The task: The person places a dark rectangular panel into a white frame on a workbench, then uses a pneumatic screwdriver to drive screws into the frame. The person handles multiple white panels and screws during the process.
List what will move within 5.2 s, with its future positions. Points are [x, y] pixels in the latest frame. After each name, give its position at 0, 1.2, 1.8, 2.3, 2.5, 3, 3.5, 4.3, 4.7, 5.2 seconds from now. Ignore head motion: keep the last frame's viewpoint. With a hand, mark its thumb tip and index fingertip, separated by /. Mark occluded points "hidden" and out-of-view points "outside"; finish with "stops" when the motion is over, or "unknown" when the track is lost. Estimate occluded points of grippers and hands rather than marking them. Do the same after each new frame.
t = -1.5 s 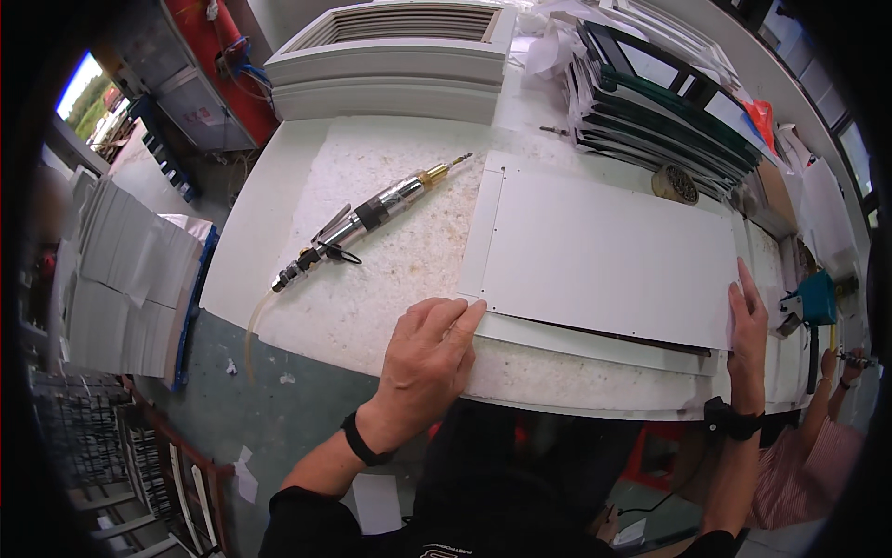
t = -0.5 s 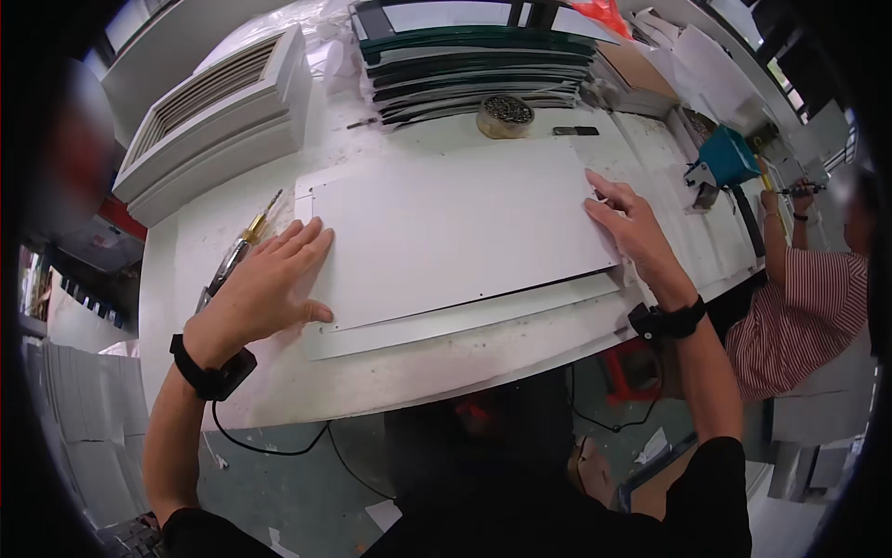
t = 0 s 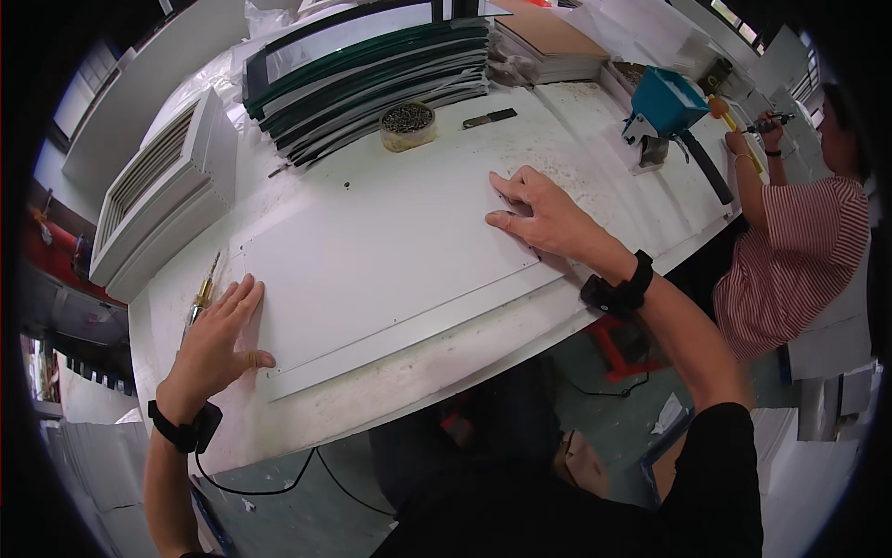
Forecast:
white rectangular panel: [383, 272] [380, 249] stops
pneumatic screwdriver: [199, 300] [199, 300] [199, 300] [199, 300] [199, 300] [199, 300] [199, 300] [204, 333] [135, 346] [233, 133]
translucent air hose: [199, 472] [199, 472] [199, 472] [199, 472] [199, 472] [199, 472] [199, 472] [191, 448] [83, 487] hidden
left hand: [270, 373]/[256, 286] [474, 198]/[463, 155] [377, 235]/[356, 191] [292, 282]/[264, 236] [295, 279]/[263, 232] [293, 274]/[264, 232] [308, 417]/[279, 364] [204, 473]/[184, 460] unknown
right hand: [494, 222]/[492, 183] [519, 269]/[502, 193] [533, 266]/[519, 198] [535, 259]/[516, 192] [534, 259]/[515, 191] [390, 321]/[358, 240] [311, 351]/[276, 275] [216, 320]/[180, 336] [142, 368]/[115, 365] [183, 214]/[193, 187]

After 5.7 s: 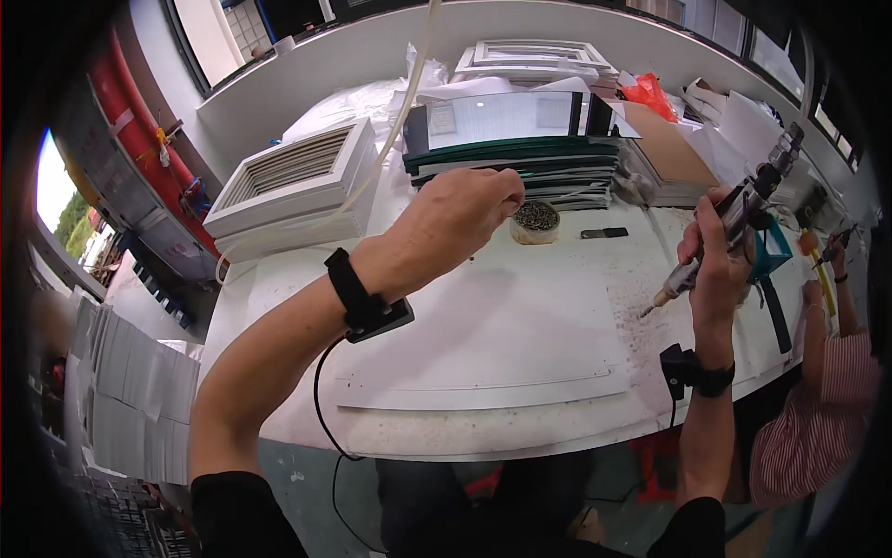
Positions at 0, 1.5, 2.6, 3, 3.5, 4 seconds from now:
pneumatic screwdriver: [728, 227] [696, 226] [704, 259] [700, 295] [689, 305] hidden
translucent air hose: [411, 91] [457, 118] [451, 160] [441, 193] [407, 211] hidden
small metal screw: hidden hidden [482, 300] [532, 398] [548, 397] [554, 397]
left hand: [512, 207]/[517, 193] [497, 286]/[501, 282] [484, 304]/[493, 297] [539, 394]/[547, 375] [551, 399]/[557, 374] [556, 396]/[558, 371]
right hand: [705, 201]/[707, 200] [668, 216]/[670, 214] [702, 228]/[695, 214] [718, 241]/[696, 223] [707, 259]/[692, 242] unknown

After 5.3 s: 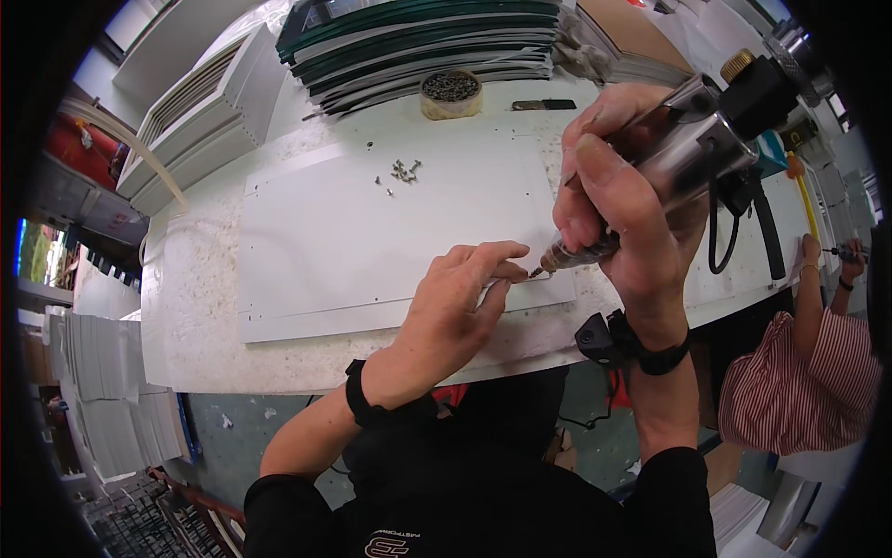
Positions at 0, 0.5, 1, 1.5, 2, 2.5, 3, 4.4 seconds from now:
pneumatic screwdriver: [669, 165] [651, 168] [615, 183] [672, 165] [688, 163] [669, 162] [665, 155] [551, 6]
translucent air hose: [132, 142] [139, 146] [102, 206] [103, 137] [145, 79] [165, 91] [164, 97] [196, 24]
small metal screw: hidden hidden hidden [389, 185] [447, 234] [461, 247] [468, 242] [496, 109]
left hand: [505, 290]/[522, 253] [499, 315]/[520, 277] [498, 318]/[514, 280] [383, 197]/[380, 184] [436, 234]/[434, 227] [451, 248]/[450, 235] [457, 245]/[458, 231] [480, 168]/[485, 133]
right hand: [588, 147]/[594, 107] [557, 166]/[573, 137] [505, 199]/[514, 157] [672, 137]/[641, 90] [731, 117]/[702, 75] [705, 111]/[674, 73] [703, 94]/[677, 74] outside/[493, 4]

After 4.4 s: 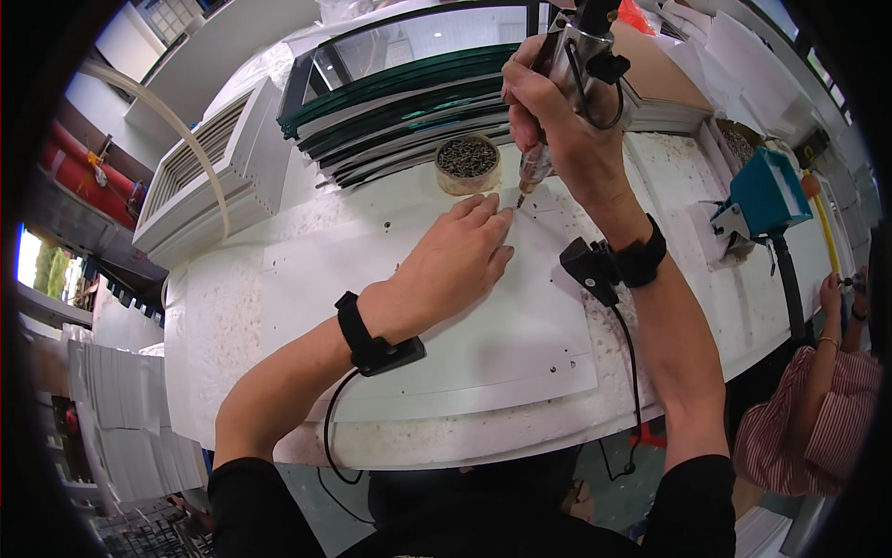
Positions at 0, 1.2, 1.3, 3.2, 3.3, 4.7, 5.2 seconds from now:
pneumatic screwdriver: [574, 77] [622, 198] [623, 202] [172, 381] [171, 382] [468, 269] [544, 266]
translucent air hose: [174, 123] [131, 215] [131, 216] [89, 405] [87, 409] [107, 295] [175, 226]
small metal screw: hidden [410, 254] [410, 255] [287, 396] [287, 396] hidden hidden
left hand: [501, 248]/[504, 207] [393, 275]/[393, 260] [394, 274]/[395, 260] [290, 402]/[284, 385] [290, 401]/[284, 384] [362, 291]/[363, 269] [435, 248]/[434, 250]
right hand: [509, 70]/[508, 76] [591, 140]/[564, 103] [591, 144]/[563, 106] [156, 382]/[157, 358] [156, 382]/[159, 362] [417, 184]/[405, 147] unknown

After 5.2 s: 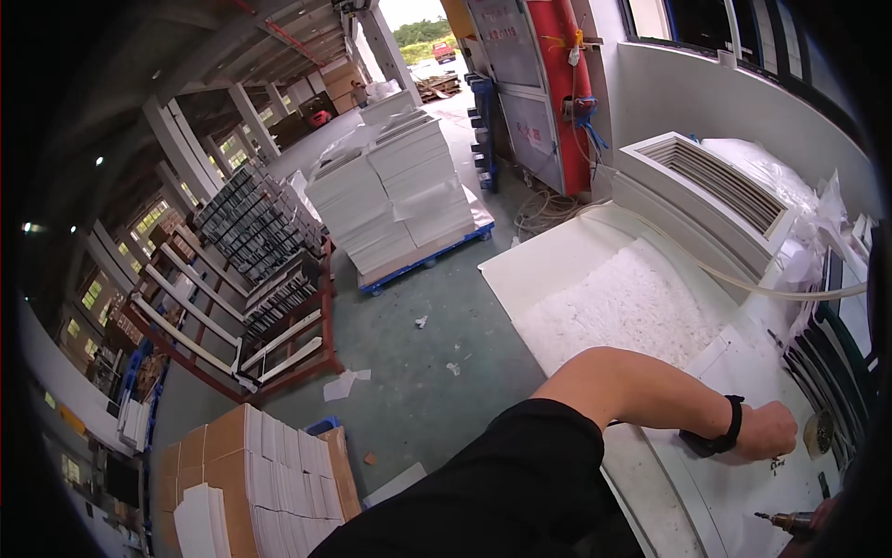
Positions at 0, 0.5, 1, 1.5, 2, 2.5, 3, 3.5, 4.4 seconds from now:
pneumatic screwdriver: hidden hidden hidden hidden [823, 401] [816, 386] [824, 285] [803, 275] [799, 281]
translucent air hose: [780, 272] [800, 302] [871, 268] [783, 244] [703, 217] [697, 218] [687, 194] [642, 156] [636, 154]
small metal screw: hidden hidden [771, 434] [690, 447] [687, 438] [686, 438] [734, 367] [739, 350] [740, 346]
left hand: [770, 449]/[767, 448] [771, 455]/[775, 448] [759, 444]/[765, 439] [703, 435]/[704, 432] [692, 416]/[699, 405] [691, 412]/[699, 401] [730, 353]/[739, 344] [732, 339]/[743, 339] [714, 367]/[729, 348]

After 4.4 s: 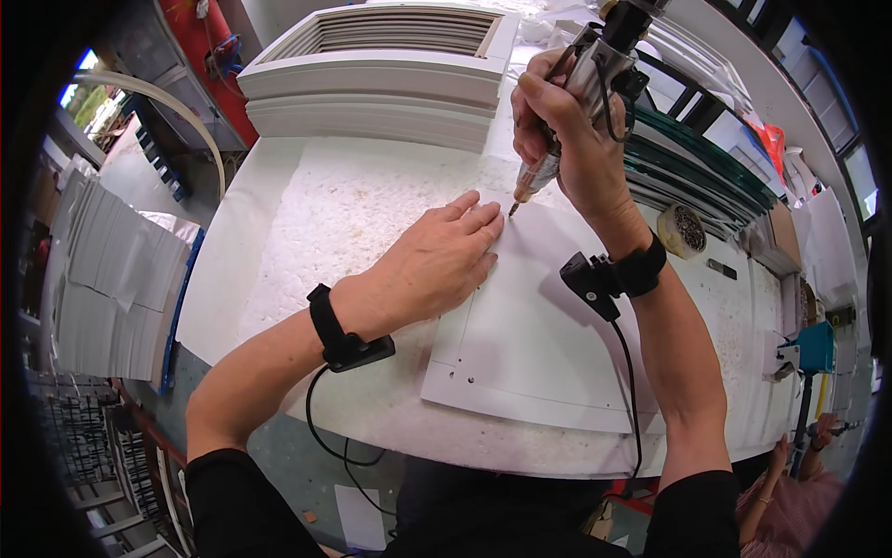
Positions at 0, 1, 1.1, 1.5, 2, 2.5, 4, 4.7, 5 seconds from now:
pneumatic screwdriver: [578, 98] [803, 284] [798, 293] [803, 316] [807, 325] [790, 303] [736, 182] [770, 208] [812, 307]
translucent air hose: [167, 100] [501, 53] [492, 35] [588, 47] [609, 60] [537, 82] [459, 1] outside outside
small metal screw: hidden hidden hidden [628, 278] [586, 284] [594, 297] [636, 251] stops
left hand: [488, 257]/[494, 220] [630, 282]/[635, 272] [635, 286]/[641, 279] [630, 276]/[638, 271] [617, 288]/[608, 284] [617, 304]/[613, 295] [599, 275]/[611, 248] [611, 275]/[621, 258] [643, 293]/[642, 284]
right hand: [525, 81]/[530, 99] [815, 258]/[801, 224] [809, 266]/[797, 236] [816, 293]/[806, 264] [839, 300]/[833, 263] [828, 278]/[817, 241] [714, 156]/[702, 161] [757, 175]/[738, 159] [818, 281]/[800, 256]

